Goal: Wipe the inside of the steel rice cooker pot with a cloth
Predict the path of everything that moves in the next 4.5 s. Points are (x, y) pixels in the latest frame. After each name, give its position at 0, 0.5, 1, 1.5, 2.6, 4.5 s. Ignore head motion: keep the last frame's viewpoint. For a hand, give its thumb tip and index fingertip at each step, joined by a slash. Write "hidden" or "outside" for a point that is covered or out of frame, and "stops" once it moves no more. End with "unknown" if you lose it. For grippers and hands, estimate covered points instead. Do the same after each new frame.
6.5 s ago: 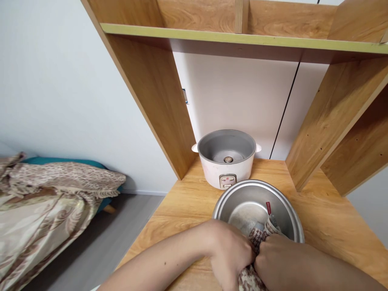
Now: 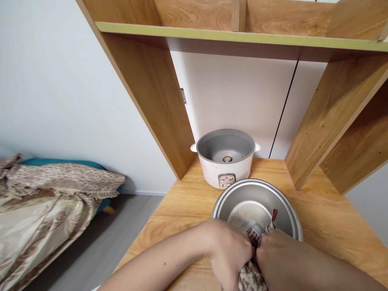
brown patterned cloth: (256, 248) (254, 250) (254, 251) (253, 255) (254, 252) (259, 248)
right hand: (255, 289)/(259, 286) outside/(269, 281) outside/(265, 281) outside/(266, 282) outside/(267, 285) (251, 284)/(263, 286)

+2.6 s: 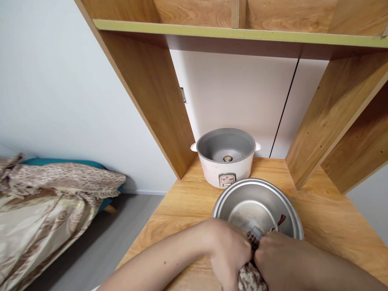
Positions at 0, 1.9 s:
right hand: outside/(267, 285) (251, 283)/(263, 286)

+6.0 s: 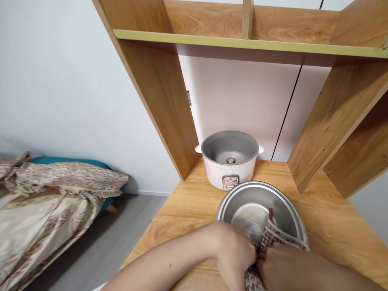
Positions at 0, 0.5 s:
left hand: outside/(235, 270) outside/(232, 280)

